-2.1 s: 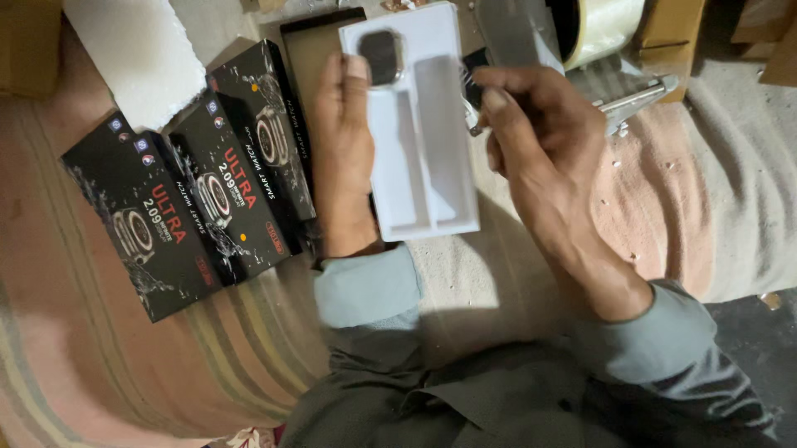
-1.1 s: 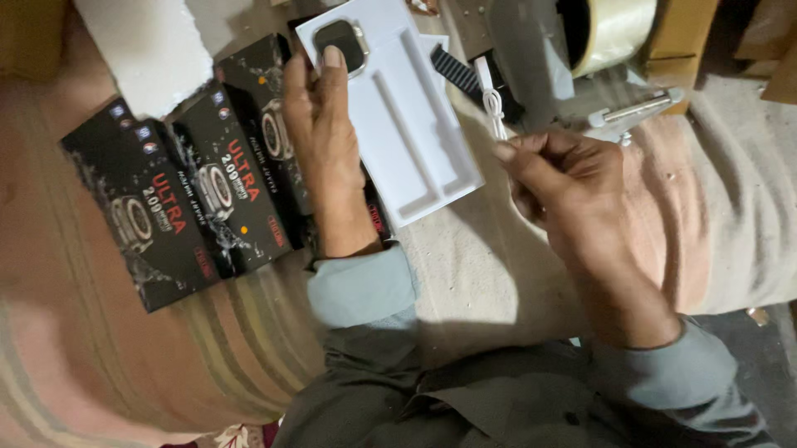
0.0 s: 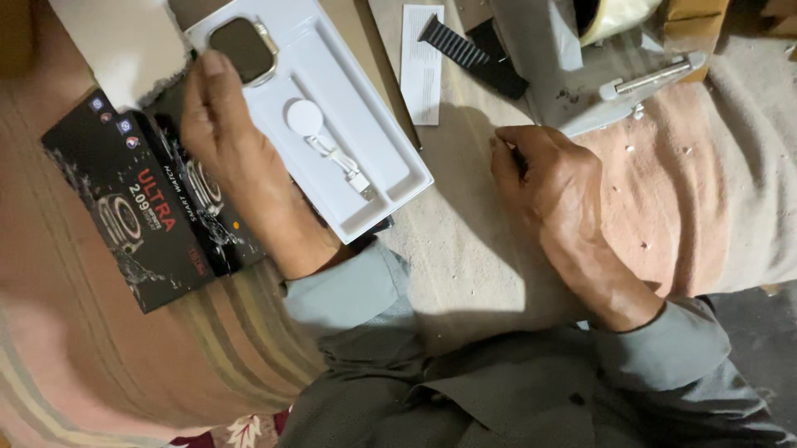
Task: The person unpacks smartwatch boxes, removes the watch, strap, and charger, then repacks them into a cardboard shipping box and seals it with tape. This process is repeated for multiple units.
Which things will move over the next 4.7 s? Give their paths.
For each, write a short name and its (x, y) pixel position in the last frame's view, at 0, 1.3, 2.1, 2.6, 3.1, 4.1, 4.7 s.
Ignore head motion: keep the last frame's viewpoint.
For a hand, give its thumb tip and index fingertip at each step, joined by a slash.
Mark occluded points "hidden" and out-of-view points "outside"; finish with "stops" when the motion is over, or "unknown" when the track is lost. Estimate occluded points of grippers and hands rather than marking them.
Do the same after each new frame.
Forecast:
white box tray with smartwatch: (311, 115) (399, 124) (366, 124) stops
white charging cable: (329, 147) (400, 163) (372, 156) (371, 156) (368, 156) (368, 161) (366, 154)
long black ribbed watch strap: (467, 55) (441, 148) (406, 133) (404, 134) (397, 136) (400, 140) (400, 133)
short black buckle watch strap: (488, 40) (488, 40) (484, 110) (480, 123) (479, 155) (480, 139) (468, 138)
left hand: (209, 69)/(252, 69) (332, 55)/(354, 33) (280, 64)/(317, 62) (280, 53)/(306, 38) (276, 60)/(298, 37) (279, 61)/(306, 47) (271, 57)/(308, 50)
right hand: (499, 138)/(506, 130) (466, 148)/(472, 143) (494, 121)/(508, 134) (508, 116)/(486, 108) (520, 135)/(521, 132) (521, 124)/(527, 135) (499, 151)/(501, 137)

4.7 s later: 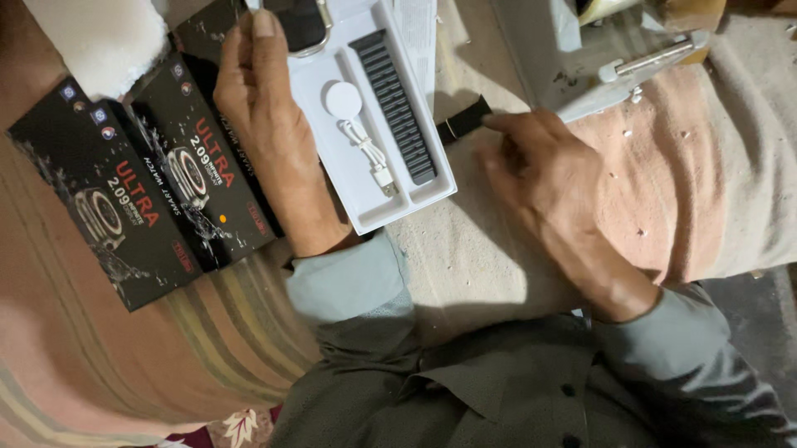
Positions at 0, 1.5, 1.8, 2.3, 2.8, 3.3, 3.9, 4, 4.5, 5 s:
white box tray with smartwatch: (355, 106) (354, 97) (351, 98) (345, 106) (341, 99) (427, 108) (436, 106) (435, 101) (442, 127) (551, 126)
white charging cable: (359, 134) (363, 132) (358, 131) (351, 139) (351, 136) (423, 149) (431, 147) (429, 144) (413, 167) (495, 153)
long black ribbed watch strap: (394, 108) (398, 102) (394, 102) (382, 100) (384, 100) (458, 118) (452, 116) (453, 111) (458, 171) (558, 147)
short black buckle watch strap: (464, 121) (457, 133) (501, 96) (406, 145) (408, 149) (466, 172) (466, 159) (466, 156) (465, 143) hidden
white smartwatch instruction leaflet: (420, 44) (420, 44) (420, 44) (420, 44) (440, 40) (515, 98) (491, 103) (495, 102) (519, 192) (561, 207)
left hand: (256, 26)/(296, 21) (260, 23)/outside (252, 19)/(296, 31) (242, 29)/(283, 26) (242, 33)/(284, 25) (359, 28)/(378, 15) (377, 18)/(392, 35) (377, 13)/(392, 31) (420, 10)/(435, 5) (658, 15)/(635, 13)
right hand: (496, 134)/(497, 120) (451, 151)/(487, 121) (516, 96)/(528, 80) (451, 56)/(469, 37) (433, 50)/(450, 41) (566, 113)/(520, 86) (513, 105)/(516, 110) (531, 116)/(527, 123) (546, 211)/(539, 202) (573, 242)/(582, 254)

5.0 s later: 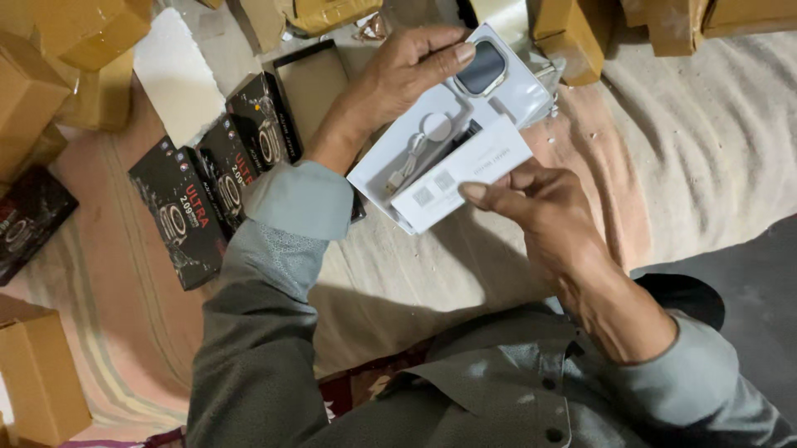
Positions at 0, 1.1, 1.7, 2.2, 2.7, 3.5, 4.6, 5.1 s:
white box tray with smartwatch: (448, 127) (472, 158) (503, 134) (511, 129) (529, 133) (461, 170) hidden hidden
long black ribbed watch strap: (458, 139) (474, 192) (493, 172) (502, 169) (516, 173) (468, 199) hidden hidden
short black buckle watch strap: hidden (446, 216) (460, 189) (469, 187) (485, 190) (443, 234) hidden hidden
white smartwatch instruction leaflet: (462, 174) (439, 161) (469, 137) (477, 132) (494, 136) (427, 179) hidden hidden
black Ultra smartwatch box lid: (311, 93) (311, 93) (311, 93) (312, 91) (378, 108) (423, 138) (493, 161) (490, 173)
left hand: (470, 51)/(479, 55) (494, 89)/(502, 100) (241, 120)/(229, 126) (348, 91)/(321, 90) (343, 97)/(333, 75) (405, 175)/(412, 104) (453, 253)/(466, 140) (440, 185)/(430, 111)
right hand: (476, 197)/(487, 206) (490, 190)/(479, 184) (516, 177)/(504, 168) (526, 177)/(508, 164) (542, 177)/(527, 162) (490, 200)/(470, 188) (487, 196)/(468, 180) (532, 183)/(558, 137)

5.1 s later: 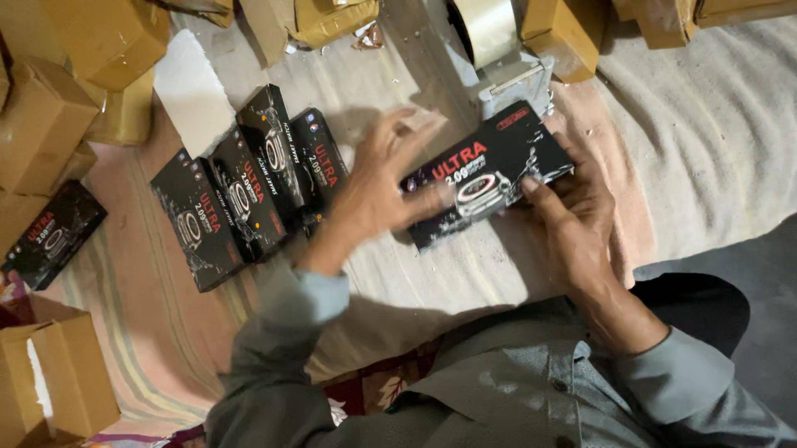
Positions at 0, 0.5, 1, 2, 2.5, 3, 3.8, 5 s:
black Ultra smartwatch box lid: (486, 174) (472, 191) (474, 188) (472, 203) (462, 217) (462, 217) (438, 223) (524, 101)
brown cardboard shipping box: hidden hidden hidden (356, 146) (389, 149) (385, 145) (380, 133) (452, 156)
left hand: (442, 189)/(426, 120) outside outside (414, 102)/(399, 76) (426, 81)/(424, 69) (406, 94)/(423, 94) (376, 79)/(402, 68) outside/(462, 39)
right hand: (530, 182)/(556, 137) (508, 193)/(532, 149) (519, 174)/(524, 157) (513, 201)/(553, 154) (454, 193)/(465, 158) (469, 164)/(444, 143) (489, 211)/(511, 194) (531, 118)/(578, 16)

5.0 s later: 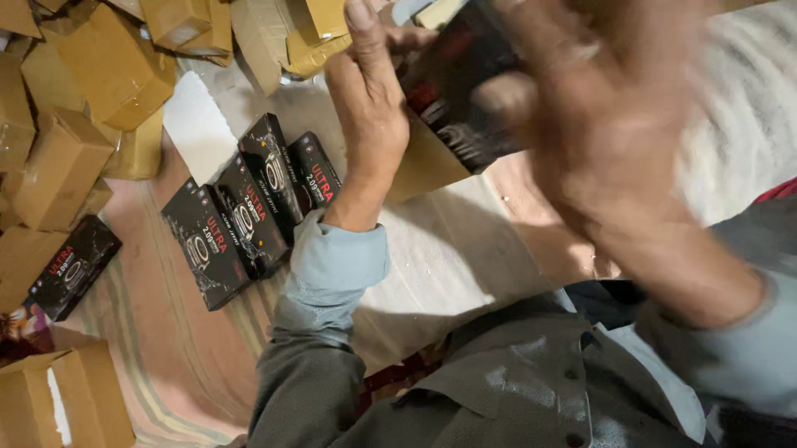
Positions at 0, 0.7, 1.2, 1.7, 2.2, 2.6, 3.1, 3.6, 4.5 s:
black Ultra smartwatch box lid: (467, 87) (383, 78) (390, 69) (391, 86) hidden hidden hidden hidden hidden
brown cardboard shipping box: (423, 149) (388, 116) (393, 115) (398, 114) (396, 118) (388, 113) (360, 157) (354, 181) (354, 181)
left hand: (350, 10)/(426, 43) (351, 80)/(314, 62) (344, 75)/(346, 69) (348, 53)/(344, 55) (372, 83)/(360, 62) (455, 148)/(376, 76) (432, 165)/(419, 109) (477, 128)/(423, 107) (476, 134)/(423, 116)
right hand: (480, 103)/(505, 8) (414, 122)/(447, 75) (417, 107)/(442, 41) (431, 101)/(447, 62) (424, 128)/(411, 85) (468, 179)/(420, 97) (557, 99)/(542, 88) (472, 64)/(508, 71) (495, 91)/(508, 107)

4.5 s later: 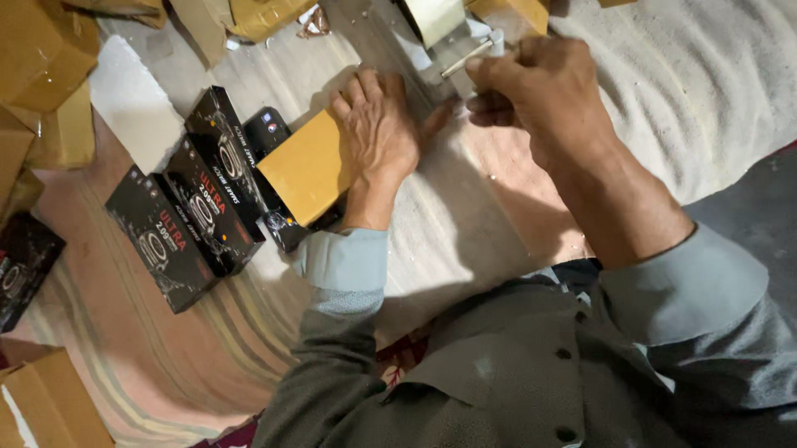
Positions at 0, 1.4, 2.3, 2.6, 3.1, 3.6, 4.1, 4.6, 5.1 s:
brown cardboard shipping box: (318, 162) (318, 162) (326, 183) (328, 186) (326, 186) (365, 180) (369, 174) (374, 182) (392, 210)
strip of clear tape: (463, 72) (480, 101) (384, 159) (388, 168) (384, 175) (397, 177) (366, 175) hidden hidden
left hand: (454, 107)/(394, 86) (454, 111)/(390, 80) (410, 197)/(331, 128) (407, 198)/(336, 130) (410, 227)/(352, 135) (423, 239)/(336, 130) (434, 224)/(296, 150) (407, 198)/(311, 161) (428, 244)/(397, 149)
right hand: (478, 60)/(493, 78) (477, 114)/(484, 113) (395, 164)/(377, 87) (391, 171)/(393, 99) (379, 181)/(409, 105) (397, 193)/(416, 86) (465, 94)/(481, 99) (372, 179)/(400, 139) (401, 232)/(416, 190)

